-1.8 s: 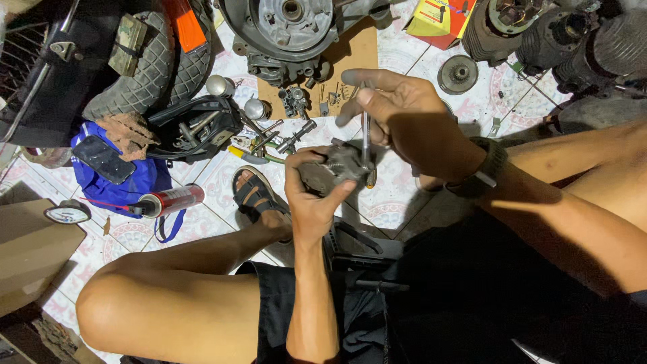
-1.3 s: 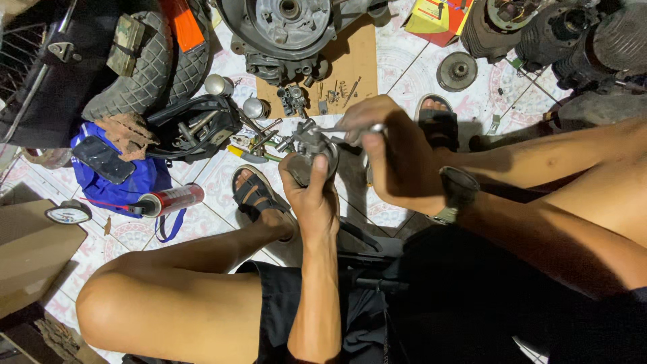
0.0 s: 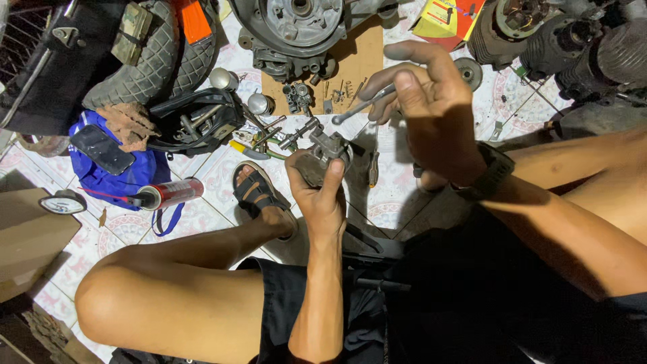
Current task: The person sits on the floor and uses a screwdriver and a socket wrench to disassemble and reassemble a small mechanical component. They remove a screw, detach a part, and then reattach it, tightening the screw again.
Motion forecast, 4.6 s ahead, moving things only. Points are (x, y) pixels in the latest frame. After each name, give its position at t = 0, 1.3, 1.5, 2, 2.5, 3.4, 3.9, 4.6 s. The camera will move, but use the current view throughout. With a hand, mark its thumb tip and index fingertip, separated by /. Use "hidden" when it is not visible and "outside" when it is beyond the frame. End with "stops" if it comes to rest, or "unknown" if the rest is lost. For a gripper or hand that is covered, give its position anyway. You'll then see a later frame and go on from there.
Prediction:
grey metal pump assembly with spring: (322, 158) (323, 161) (323, 161) (315, 159) (315, 161) (344, 164) (315, 154) (351, 164)
small silver combination wrench: (366, 103) (384, 124) (383, 125) (396, 91) (375, 130) (371, 119) (366, 121) (375, 114)
left hand: (336, 163)/(312, 159) (344, 162)/(309, 154) (350, 161)/(310, 156) (333, 157)/(304, 154) (334, 157)/(303, 153) (355, 176)/(325, 154) (324, 156)/(306, 154) (375, 172)/(341, 153)
right hand: (396, 77)/(389, 59) (355, 136)/(375, 142) (363, 134)/(365, 137) (388, 94)/(369, 93) (366, 134)/(356, 131) (375, 100)/(362, 77) (370, 123)/(365, 117) (368, 119)/(353, 92)

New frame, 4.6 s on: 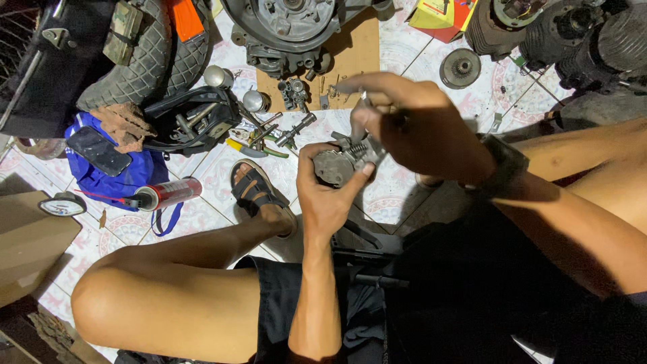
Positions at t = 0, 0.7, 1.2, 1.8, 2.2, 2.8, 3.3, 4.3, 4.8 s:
grey metal pump assembly with spring: (345, 161) (319, 148) (345, 156) (319, 146) (340, 158) (310, 146) (342, 160) (340, 157) (335, 153)
small silver combination wrench: (365, 109) (353, 108) (357, 95) (351, 103) (367, 99) (355, 110) (378, 109) (375, 108) (368, 146)
left hand: (369, 169)/(335, 150) (324, 158)/(309, 149) (365, 164)/(336, 151) (321, 151)/(310, 142) (359, 166)/(328, 150) (318, 150)/(303, 144) (359, 171)/(329, 152) (351, 169)/(322, 152) (352, 153)/(332, 154)
right hand: (359, 115)/(343, 88) (382, 96)/(363, 70) (358, 106)/(354, 81) (366, 101)/(360, 96) (362, 99)/(354, 63) (363, 109)/(350, 104) (366, 91)/(356, 70) (378, 86)/(363, 63) (365, 143)/(362, 134)

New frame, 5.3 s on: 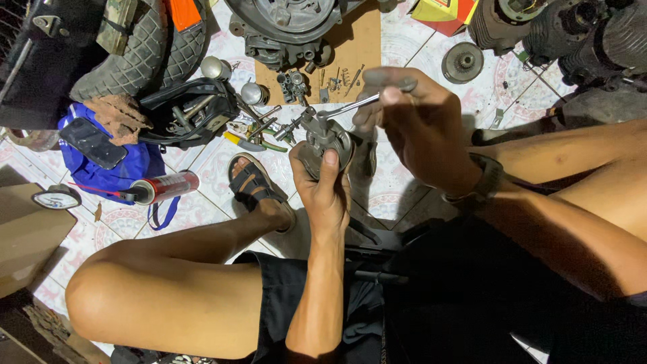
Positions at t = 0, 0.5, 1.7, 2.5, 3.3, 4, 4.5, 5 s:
grey metal pump assembly with spring: (322, 144) (351, 155) (363, 157) (342, 144) (350, 150) (323, 147) (330, 147) (341, 151)
small silver combination wrench: (365, 101) (366, 93) (380, 82) (376, 98) (375, 83) (377, 101) (377, 97) (376, 91)
left hand: (330, 154)/(315, 145) (374, 163)/(344, 144) (388, 166)/(353, 147) (348, 147)/(336, 147) (371, 156)/(342, 141) (336, 144)/(318, 148) (347, 150)/(323, 146) (362, 158)/(332, 144)
right hand: (385, 96)/(364, 82) (369, 104)/(361, 70) (376, 101)/(369, 76) (374, 97)/(358, 112) (371, 95)/(362, 83) (371, 106)/(351, 105) (377, 91)/(361, 88) (373, 95)/(366, 79)

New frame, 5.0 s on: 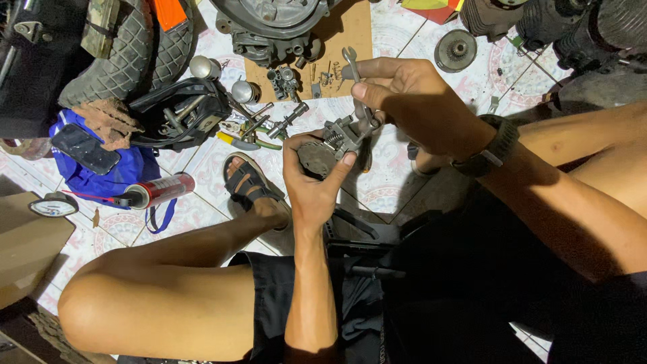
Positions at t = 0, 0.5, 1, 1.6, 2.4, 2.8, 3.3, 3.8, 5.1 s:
grey metal pump assembly with spring: (328, 149) (317, 148) (314, 148) (313, 149) (330, 169) (340, 183) (327, 141) (326, 154) (314, 155)
small silver combination wrench: (359, 86) (372, 102) (370, 100) (369, 100) (365, 95) (364, 106) (378, 78) (380, 73) (376, 60)
left hand: (349, 155)/(318, 142) (335, 148)/(306, 141) (333, 149)/(302, 142) (333, 149)/(301, 141) (314, 142)/(318, 161) (334, 148)/(327, 143) (307, 129)/(309, 142) (316, 148)/(315, 159) (259, 115)/(258, 121)
right hand: (355, 90)/(349, 74) (344, 113)/(369, 119) (346, 114)/(361, 116) (353, 121)/(355, 114) (338, 118)/(343, 116) (335, 122)/(328, 122) (351, 95)/(350, 87) (352, 89)/(350, 88) (354, 82)/(355, 79)

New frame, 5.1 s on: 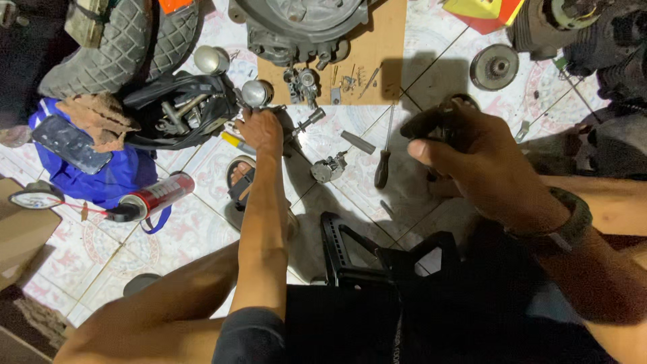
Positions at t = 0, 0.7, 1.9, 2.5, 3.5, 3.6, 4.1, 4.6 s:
small silver combination wrench: (443, 123) (448, 138) (498, 198) (471, 185) (457, 191) (462, 183) (440, 206) (434, 191)
small metal adjuster screw: hidden hidden (419, 214) (398, 200) (391, 203) (389, 205) (364, 191) (358, 189)
left hand: (270, 116)/(269, 121) (254, 125)/(253, 125) (297, 243)/(298, 238) (345, 233)/(303, 222) (344, 240)/(293, 254) (343, 243)/(294, 255) (321, 232)/(272, 252) (317, 233)/(269, 253)
right hand: (413, 146)/(411, 136) (408, 146)/(399, 140) (441, 210)/(432, 201) (417, 196)/(415, 195) (448, 163)/(431, 210) (462, 161)/(465, 196) (438, 208)/(425, 211) (441, 194)/(441, 191)

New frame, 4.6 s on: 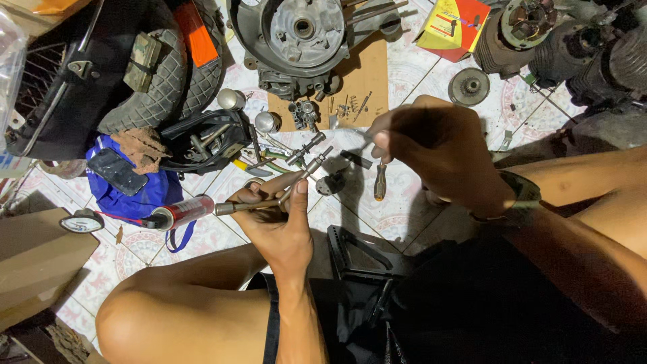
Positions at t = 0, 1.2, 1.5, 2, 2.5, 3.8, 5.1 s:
small silver combination wrench: (372, 136) (365, 165) (362, 172) (360, 172) (370, 165) (382, 146) (373, 152)
Y-shaped socket wrench: (280, 201) (283, 202) (284, 203) (295, 205) (308, 208) (318, 186) (307, 190)
small metal adjuster screw: (327, 152) (333, 154) (334, 155) (339, 158) (357, 194) (369, 185) (363, 184)
left hand: (298, 187)/(261, 202) (304, 184)/(272, 191) (307, 187)/(269, 197) (316, 188)/(278, 197) (328, 204)/(289, 196) (342, 186)/(312, 170) (336, 190)/(299, 163)
right hand: (375, 136)/(379, 137) (359, 167)/(346, 157) (358, 172)/(342, 161) (362, 174)/(353, 166) (371, 149)/(367, 143) (377, 140)/(374, 131) (370, 143)/(367, 136)

